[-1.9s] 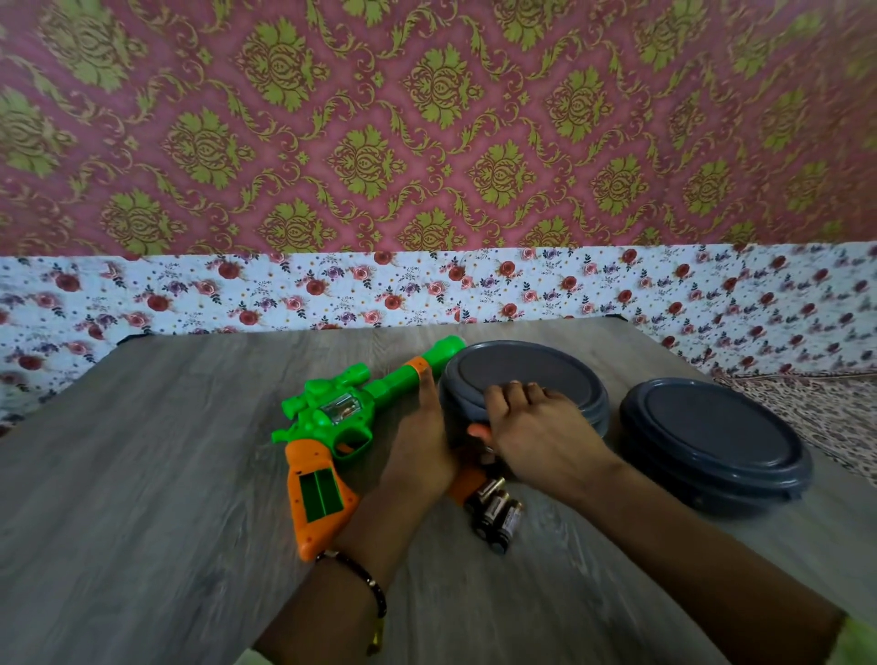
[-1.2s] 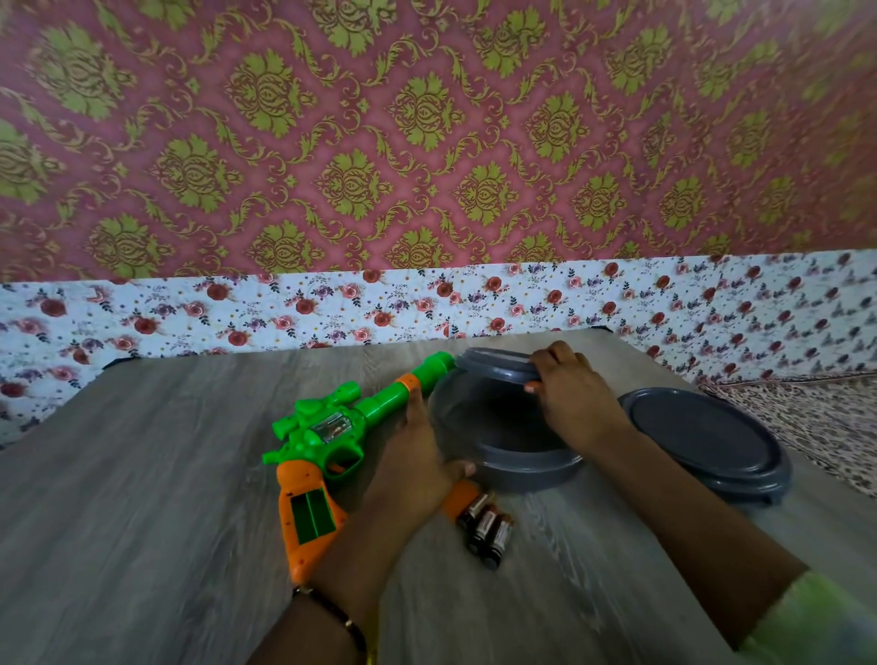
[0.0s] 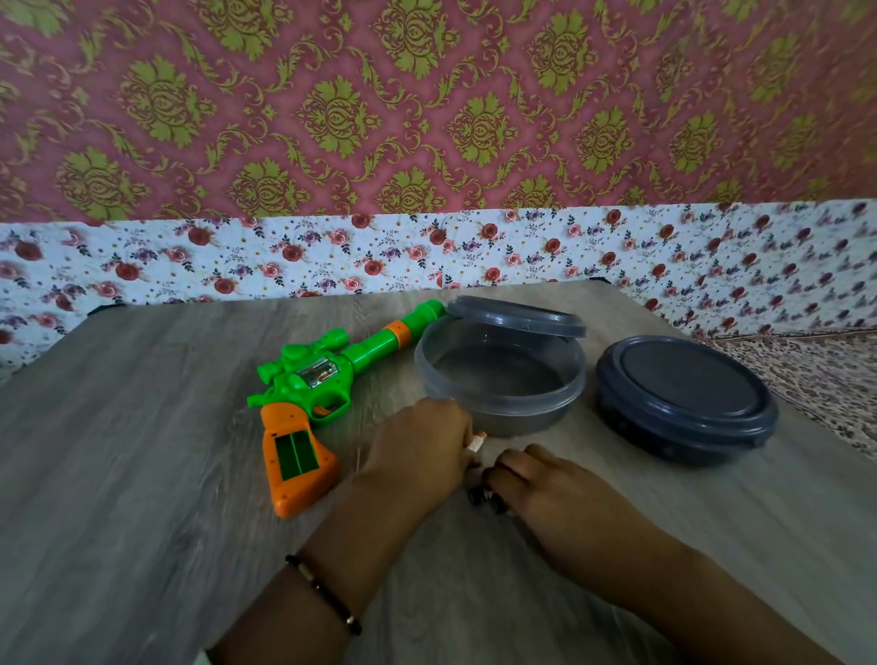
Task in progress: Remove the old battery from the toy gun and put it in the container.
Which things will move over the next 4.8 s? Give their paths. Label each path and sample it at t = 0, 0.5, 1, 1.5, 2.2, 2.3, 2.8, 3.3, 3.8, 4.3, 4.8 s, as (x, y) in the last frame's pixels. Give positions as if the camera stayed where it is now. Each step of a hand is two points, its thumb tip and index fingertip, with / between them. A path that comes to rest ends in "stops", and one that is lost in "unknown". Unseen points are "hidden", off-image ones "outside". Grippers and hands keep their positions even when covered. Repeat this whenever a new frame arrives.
round grey lid: (517, 317) (517, 317) (517, 317) (517, 317) (503, 311) (500, 311) (503, 328) (502, 336) (503, 342) stops
black and gold battery: (474, 444) (489, 458) (478, 362) (475, 369) (471, 378) (471, 378) hidden hidden hidden hidden hidden
pair of black and gold batteries: (489, 498) (506, 508) (527, 366) (499, 377) (484, 423) (484, 423) hidden hidden hidden hidden hidden
left hand: (480, 444)/(471, 434) (491, 457)/(487, 449) (475, 362)/(463, 349) (464, 368)/(461, 356) (461, 384)/(454, 362) (459, 384)/(455, 363) (453, 390)/(441, 337) (453, 392)/(461, 340) (458, 403)/(468, 339) (444, 395)/(447, 381) (452, 423)/(457, 364)
right hand: (516, 535)/(490, 500) (504, 498)/(486, 483) (521, 375)/(519, 360) (499, 375)/(497, 375) (518, 334)/(513, 292) (516, 338)/(503, 300) (491, 405)/(476, 367) (483, 407)/(495, 326) (491, 418)/(508, 350) (492, 415)/(513, 365) (491, 415)/(510, 361)

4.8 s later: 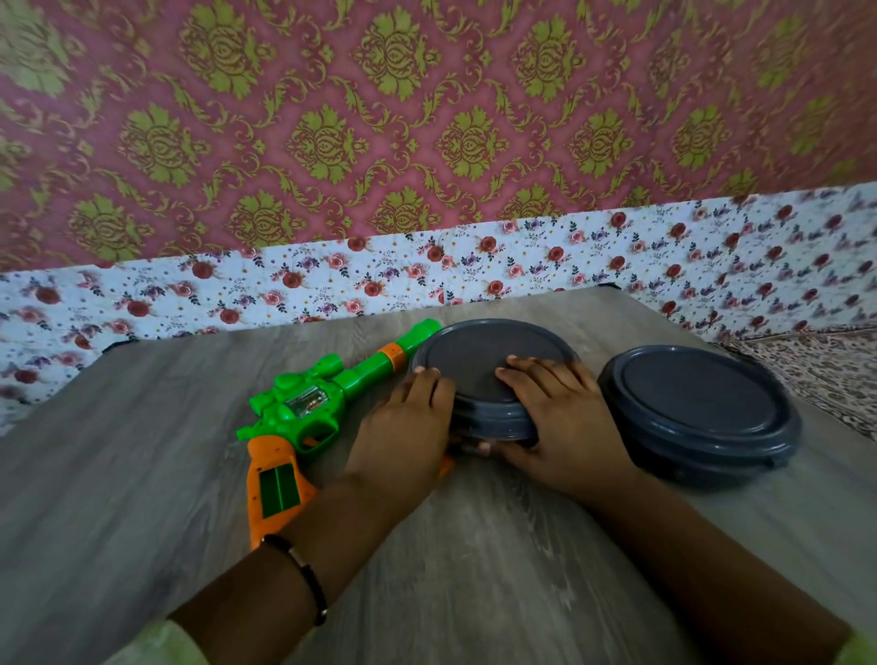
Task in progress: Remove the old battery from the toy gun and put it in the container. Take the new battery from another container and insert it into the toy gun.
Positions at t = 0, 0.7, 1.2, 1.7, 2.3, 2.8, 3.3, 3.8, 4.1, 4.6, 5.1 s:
round translucent grey container: (491, 441) (513, 405) (537, 334) (537, 320) (519, 318) stops
round grey lid: (495, 365) (501, 346) (522, 294) (522, 284) stops
round translucent grey container: (696, 457) (696, 457) (696, 457) (696, 457) (632, 442) (612, 452) (550, 474) (548, 476) (544, 472) (554, 457) (562, 444)
round grey lid: (702, 395) (702, 395) (702, 395) (702, 395) (649, 387) (629, 399) (556, 410) (559, 407) (562, 406) (560, 380) (564, 362)
left hand: (442, 450)/(446, 387) (506, 432)/(507, 365) (527, 356)/(537, 309) (526, 347)/(534, 297) (575, 462)/(550, 412) (607, 505)/(542, 415) (604, 494)/(460, 382) (571, 488)/(469, 378) (578, 492)/(467, 374) (575, 491)/(459, 379) (605, 501)/(476, 379)
right hand: (480, 441)/(502, 381) (556, 409)/(578, 347) (571, 395)/(585, 365) (570, 383)/(569, 359) (671, 369)/(670, 376) (569, 383)/(643, 377) (554, 480)/(552, 404) (550, 465)/(581, 437) (550, 471)/(587, 442) (563, 412)/(581, 386) (581, 384)/(581, 352)

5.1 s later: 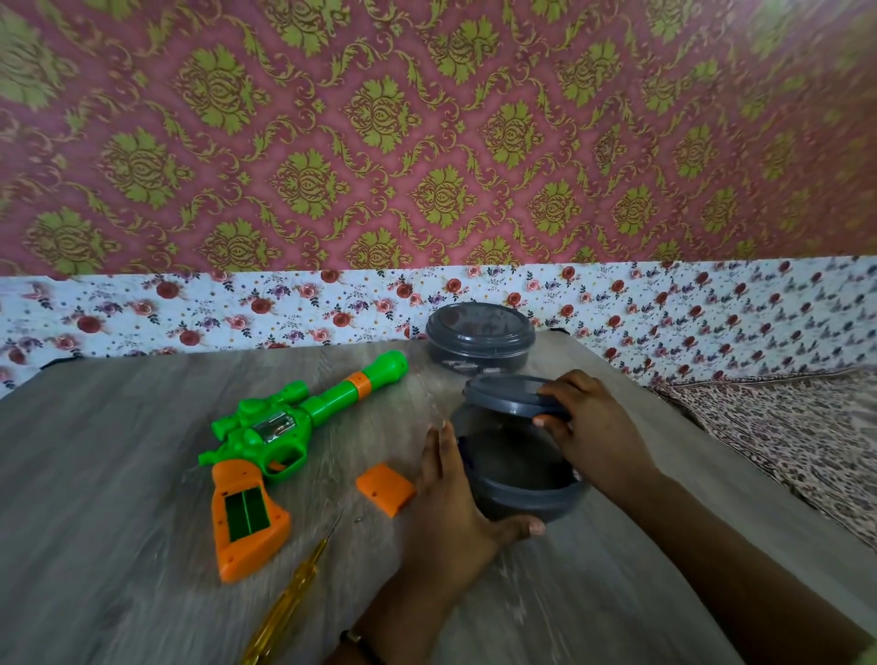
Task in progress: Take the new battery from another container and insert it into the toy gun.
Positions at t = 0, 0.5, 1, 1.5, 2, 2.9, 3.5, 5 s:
blue battery: hidden hidden hidden hidden hidden (490, 423) (389, 539) (392, 540)
blue battery: hidden hidden hidden hidden hidden hidden (428, 525) (416, 482)
left hand: (554, 521)/(442, 409) (543, 498)/(465, 414) (541, 506)/(486, 434) (498, 456)/(486, 420) (478, 441)/(480, 418) (492, 440)/(489, 421) (387, 534)/(376, 542) (278, 476)/(248, 510)
right hand: (535, 416)/(536, 388) (535, 442)/(529, 430) (537, 453)/(532, 447) (534, 452)/(523, 447) (536, 459)/(526, 444) (545, 456)/(516, 443) (425, 535)/(408, 497) (431, 488)/(409, 468)

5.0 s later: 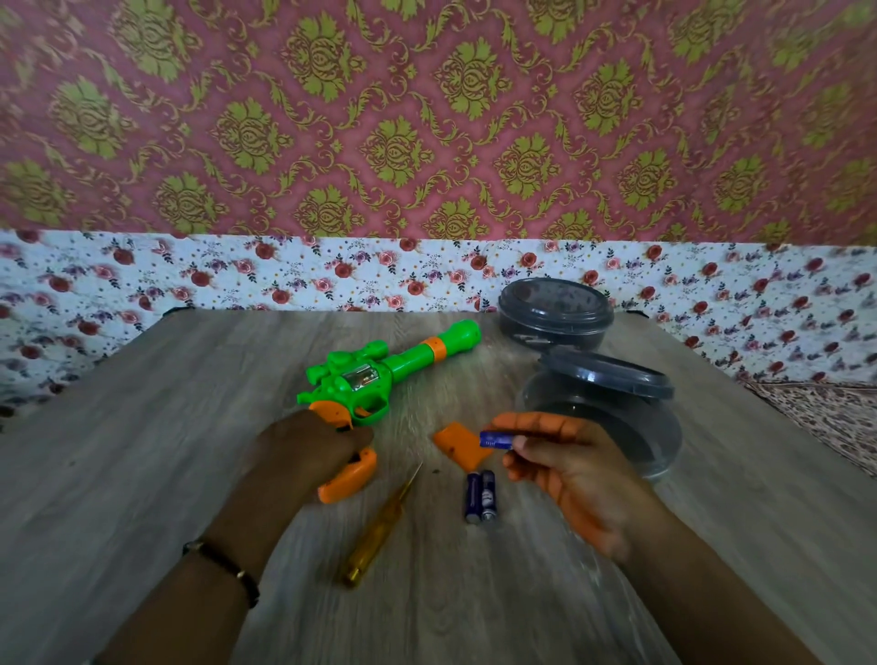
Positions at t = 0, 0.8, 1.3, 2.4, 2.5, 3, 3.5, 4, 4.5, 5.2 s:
green and orange toy gun: (360, 381) (379, 350) (380, 350) (376, 351) stops
blue battery: (499, 440) (377, 402) (355, 416) (354, 433) (352, 432) (348, 435) (345, 435) hidden hidden (346, 423)
left hand: (367, 422)/(341, 449) (308, 366)/(353, 385) (312, 366)/(350, 383) (352, 390)/(343, 380) (350, 389)/(340, 379) (363, 386)/(348, 379) (349, 394)/(347, 382) (352, 396)/(344, 376) (345, 398)/(343, 381) (331, 374)/(347, 385)
right hand: (513, 447)/(493, 426) (378, 380)/(394, 374) (362, 407)/(361, 407) (393, 419)/(360, 404) (386, 418)/(359, 406) (380, 427)/(349, 410) (375, 446)/(333, 425) (368, 453)/(332, 425) (373, 452)/(340, 433) (464, 524)/(476, 475)

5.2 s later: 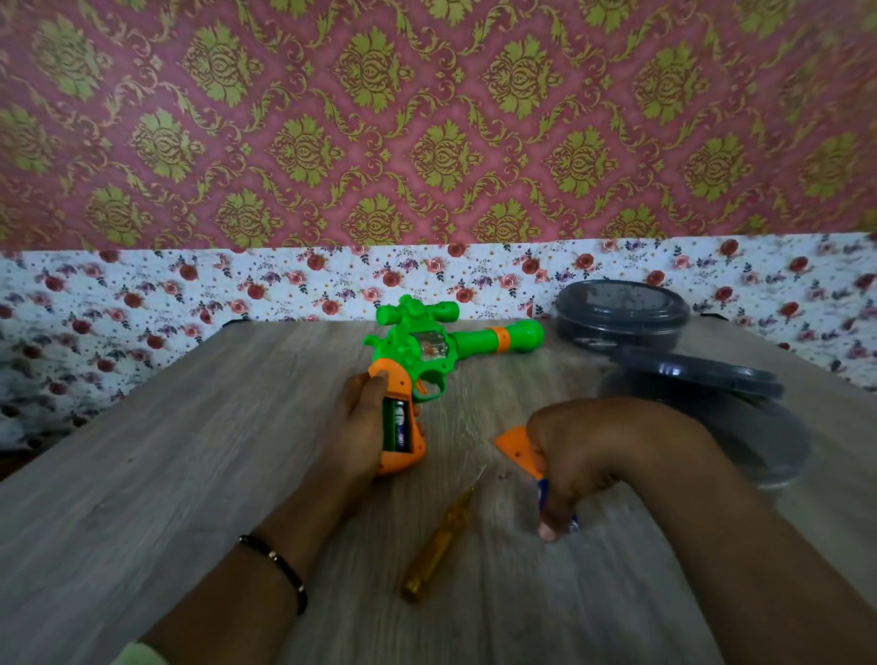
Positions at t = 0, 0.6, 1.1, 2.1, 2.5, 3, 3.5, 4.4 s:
green and orange toy gun: (425, 350) (427, 349) (432, 348) (443, 348) (442, 349) (441, 349) (439, 349) (433, 350)
blue battery: (544, 496) (416, 437) (409, 422) (429, 425) (428, 426) (428, 424) hidden hidden
blue battery: (571, 521) (571, 521) (571, 521) (571, 521) (553, 511) (440, 418) (425, 432) (416, 428)
left hand: (383, 370)/(400, 383) (372, 351)/(407, 386) (378, 357)/(415, 379) (422, 396)/(427, 386) (415, 395)/(422, 383) (418, 396)/(420, 390) (420, 402)/(418, 403) (417, 402)/(418, 403)
right hand: (539, 538)/(551, 480) (400, 473)/(409, 410) (409, 432)/(412, 408) (503, 469)/(527, 440) (521, 492)/(548, 483) (445, 411)/(446, 404) (426, 450)/(427, 428) (419, 440)/(414, 436)

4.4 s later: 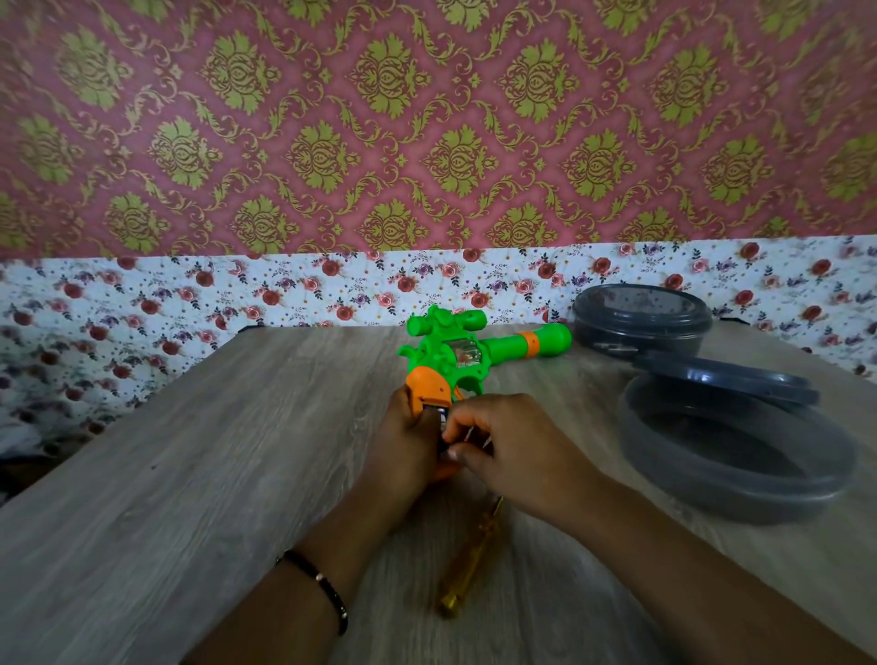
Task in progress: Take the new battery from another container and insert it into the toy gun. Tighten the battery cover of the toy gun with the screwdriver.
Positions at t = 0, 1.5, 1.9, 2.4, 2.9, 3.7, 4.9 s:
green and orange toy gun: (456, 357) (455, 358) (458, 355) (467, 353) (457, 353) (457, 353) (489, 353)
orange battery cover: hidden (556, 458) (443, 440) (441, 442) (438, 433) (437, 436) (462, 454)
left hand: (442, 409)/(442, 410) (430, 388)/(440, 395) (408, 378)/(453, 400) (419, 394)/(451, 393) (418, 387)/(451, 384) (429, 385)/(440, 379) (433, 380)/(496, 394)
right hand: (447, 448)/(442, 444) (569, 464)/(528, 429) (439, 464)/(429, 407) (451, 442)/(429, 426) (473, 438)/(427, 405) (524, 486)/(528, 467) (462, 422)/(458, 412)

